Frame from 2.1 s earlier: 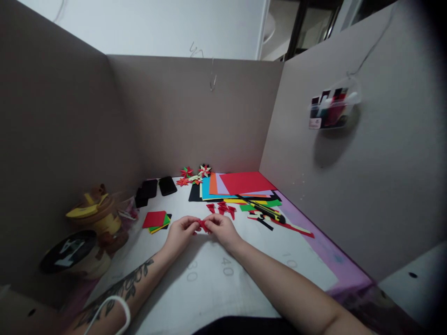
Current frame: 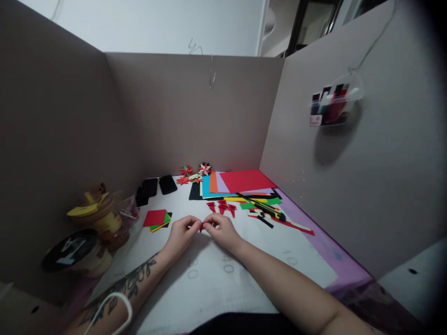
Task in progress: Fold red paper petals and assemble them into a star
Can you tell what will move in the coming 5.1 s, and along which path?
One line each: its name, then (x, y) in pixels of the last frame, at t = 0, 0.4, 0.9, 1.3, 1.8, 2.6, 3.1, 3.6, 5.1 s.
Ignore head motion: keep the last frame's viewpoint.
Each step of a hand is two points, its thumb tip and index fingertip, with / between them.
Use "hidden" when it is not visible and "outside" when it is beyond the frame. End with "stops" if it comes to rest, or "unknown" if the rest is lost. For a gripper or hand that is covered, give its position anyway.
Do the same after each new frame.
folded red paper petal: (202, 226) (203, 228) (203, 223) (204, 231) (197, 219) (199, 239) (201, 210) stops
red paper square: (155, 218) (155, 218) (155, 218) (155, 218) (155, 218) (155, 218) (155, 218) (155, 218) (164, 215)
left hand: (200, 222)/(202, 228) (202, 223)/(201, 223) (206, 229)/(204, 217) (203, 225)/(202, 234) (194, 215)/(193, 222) (193, 222)/(191, 229) (158, 221)/(158, 221) (159, 220)/(160, 221) (164, 211)/(166, 210)
right hand: (206, 225)/(204, 226) (206, 223)/(207, 227) (209, 220)/(210, 223) (206, 225)/(207, 229) (208, 220)/(209, 226) (205, 229)/(205, 233) (207, 203)/(204, 202) (191, 235)/(188, 233) (194, 230)/(190, 228)

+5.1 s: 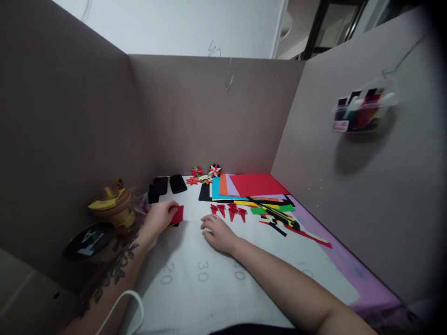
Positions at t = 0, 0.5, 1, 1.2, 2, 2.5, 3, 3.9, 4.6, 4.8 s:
red paper square: (177, 214) (204, 219) (207, 220) (208, 222) (209, 221) (205, 220) (210, 223) (212, 229) stops
red paper square: hidden (202, 220) (204, 221) (203, 223) (184, 219) (181, 215) stops
left hand: (176, 209)/(178, 208) (202, 218)/(195, 215) (204, 221)/(200, 217) (205, 221)/(202, 217) (186, 209)/(181, 203) (203, 220)/(200, 215) (207, 220)/(204, 219) (207, 228)/(205, 231) stops
right hand: (205, 231)/(201, 229) (216, 218)/(218, 213) (215, 220)/(216, 217) (215, 221)/(217, 215) (219, 221)/(213, 220) (215, 225)/(211, 224) (216, 220)/(219, 223) (216, 221)/(219, 219) stops

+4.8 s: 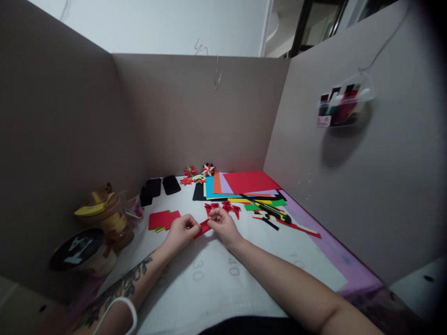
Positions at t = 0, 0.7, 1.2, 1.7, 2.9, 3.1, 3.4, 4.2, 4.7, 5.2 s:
left hand: (198, 227)/(197, 230) (197, 224)/(196, 227) (197, 218)/(193, 222) (197, 220)/(197, 218) (204, 226)/(202, 222) (201, 222)/(198, 219) (199, 223)/(202, 223) (200, 224)/(201, 207) (202, 226)/(206, 221) (204, 235)/(207, 216)
right hand: (209, 222)/(211, 215) (209, 222)/(208, 224) (211, 217)/(212, 220) (211, 218)/(213, 221) (207, 221)/(209, 225) (207, 221)/(213, 226) (208, 221)/(214, 225) (207, 221)/(213, 226) (210, 220)/(215, 225) (212, 217)/(215, 222)

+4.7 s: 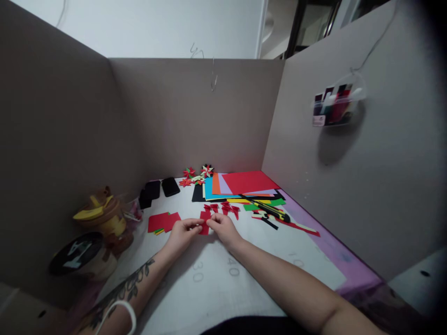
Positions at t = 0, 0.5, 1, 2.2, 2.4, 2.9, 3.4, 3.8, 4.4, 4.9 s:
left hand: (202, 227)/(205, 222) (203, 236)/(206, 217) (201, 226)/(204, 224) (201, 230)/(201, 218) (201, 223)/(200, 218) (199, 222)/(195, 220) (206, 225)/(203, 215) (201, 225)/(195, 211) (194, 233)/(202, 227) (198, 251)/(207, 246)
right hand: (209, 221)/(214, 226) (211, 218)/(214, 223) (209, 220)/(213, 225) (212, 217)/(216, 222) (209, 220)/(214, 225) (206, 222)/(208, 227) (207, 230)/(211, 231) (212, 227)/(206, 226) (210, 236)/(206, 238) (212, 235)/(209, 237)

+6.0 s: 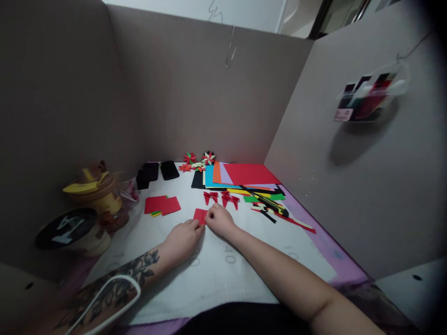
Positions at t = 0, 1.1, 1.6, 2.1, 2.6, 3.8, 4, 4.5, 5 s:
left hand: (195, 236)/(204, 231) (198, 243)/(204, 238) (194, 223)/(197, 220) (195, 224)/(195, 226) (194, 219)/(195, 222) (193, 218)/(194, 219) (189, 218)/(194, 217) (188, 217)/(193, 218) (188, 214)/(193, 216)
right hand: (209, 216)/(208, 220) (215, 217)/(207, 217) (209, 223)/(200, 225) (210, 227)/(200, 228) (208, 228)/(202, 231) (207, 230)/(197, 230) (204, 230)/(192, 227) (210, 227)/(203, 231) (211, 222)/(203, 222)

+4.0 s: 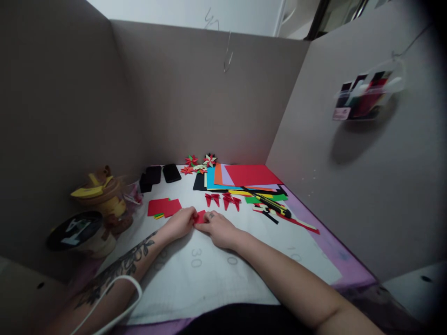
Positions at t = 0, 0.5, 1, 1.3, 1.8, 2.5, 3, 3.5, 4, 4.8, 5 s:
red paper square: (200, 218) (200, 220) (199, 218) (211, 219) (212, 219) (209, 209) (209, 208) (209, 210) (209, 212) (208, 217) (211, 214)
left hand: (191, 219)/(196, 219) (190, 219)/(195, 220) (190, 216)/(194, 218) (196, 214)/(200, 213) (201, 221)/(205, 218) (203, 218)/(205, 214) (200, 214)/(200, 213) (202, 216)/(199, 218) (202, 217)/(198, 221) (203, 220)/(203, 223) (202, 218)/(202, 217)
right hand: (206, 231)/(194, 228) (212, 228)/(205, 232) (213, 223)/(204, 224) (215, 214)/(214, 212) (217, 211)/(212, 208) (213, 212)/(213, 211) (212, 213)/(216, 215) (214, 211)/(219, 213) (214, 212)/(221, 214) (214, 214)/(213, 218) (217, 210)/(217, 214)

